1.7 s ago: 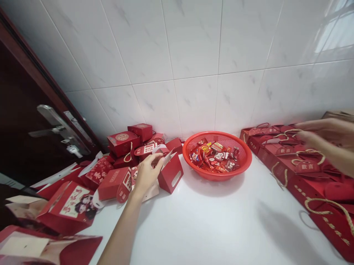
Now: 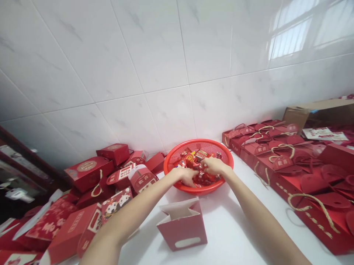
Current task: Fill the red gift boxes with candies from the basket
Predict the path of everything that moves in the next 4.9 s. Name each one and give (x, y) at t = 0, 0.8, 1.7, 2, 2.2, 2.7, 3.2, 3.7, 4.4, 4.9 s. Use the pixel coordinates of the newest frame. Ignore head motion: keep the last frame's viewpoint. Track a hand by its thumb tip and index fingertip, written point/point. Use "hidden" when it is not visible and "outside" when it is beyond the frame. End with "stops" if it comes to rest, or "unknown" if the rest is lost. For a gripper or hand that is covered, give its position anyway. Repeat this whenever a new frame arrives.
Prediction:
left hand: (193, 192)/(199, 180) (197, 172)/(199, 171) (192, 167)/(200, 164) (197, 188)/(201, 184) (200, 190)/(208, 180) (200, 189)/(206, 190) (198, 164)/(199, 162) (201, 167)/(204, 159) (196, 165)/(202, 164) (192, 191)/(196, 178)
right hand: (207, 170)/(203, 171) (208, 157)/(206, 157) (208, 160)/(205, 160) (208, 160)/(205, 159) (207, 161)/(204, 159) (206, 161)/(204, 161) (202, 159)/(199, 159) (202, 165)/(199, 160) (202, 163)/(199, 159) (202, 162)/(200, 160)

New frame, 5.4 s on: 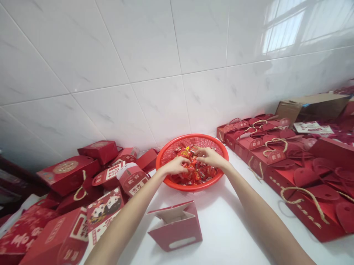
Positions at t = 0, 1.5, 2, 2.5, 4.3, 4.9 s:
left hand: (188, 173)/(189, 170) (184, 157)/(190, 154) (198, 166)/(202, 158) (191, 164)/(191, 159) unknown
right hand: (196, 159)/(194, 157) (198, 154)/(199, 152) (203, 150)/(202, 147) stops

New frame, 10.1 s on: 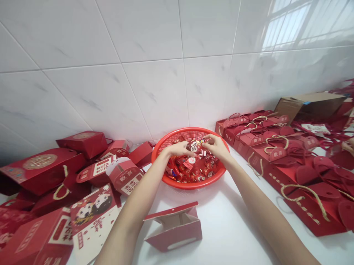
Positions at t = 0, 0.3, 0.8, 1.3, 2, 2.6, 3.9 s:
left hand: (199, 158)/(191, 154) (198, 149)/(191, 148) (198, 147)/(195, 145) (201, 149)/(199, 150) (198, 152)/(196, 153) (202, 161)/(206, 161) (194, 150)/(197, 150)

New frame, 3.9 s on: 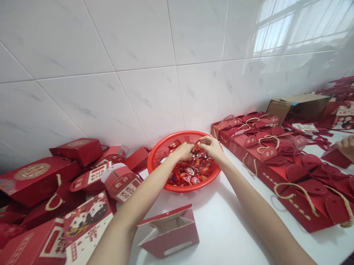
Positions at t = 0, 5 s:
left hand: (190, 153)/(194, 153) (189, 165)/(188, 156)

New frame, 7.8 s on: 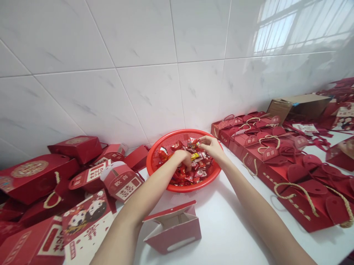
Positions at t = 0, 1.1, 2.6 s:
left hand: (199, 158)/(198, 156) (187, 146)/(191, 144) (189, 162)/(188, 156)

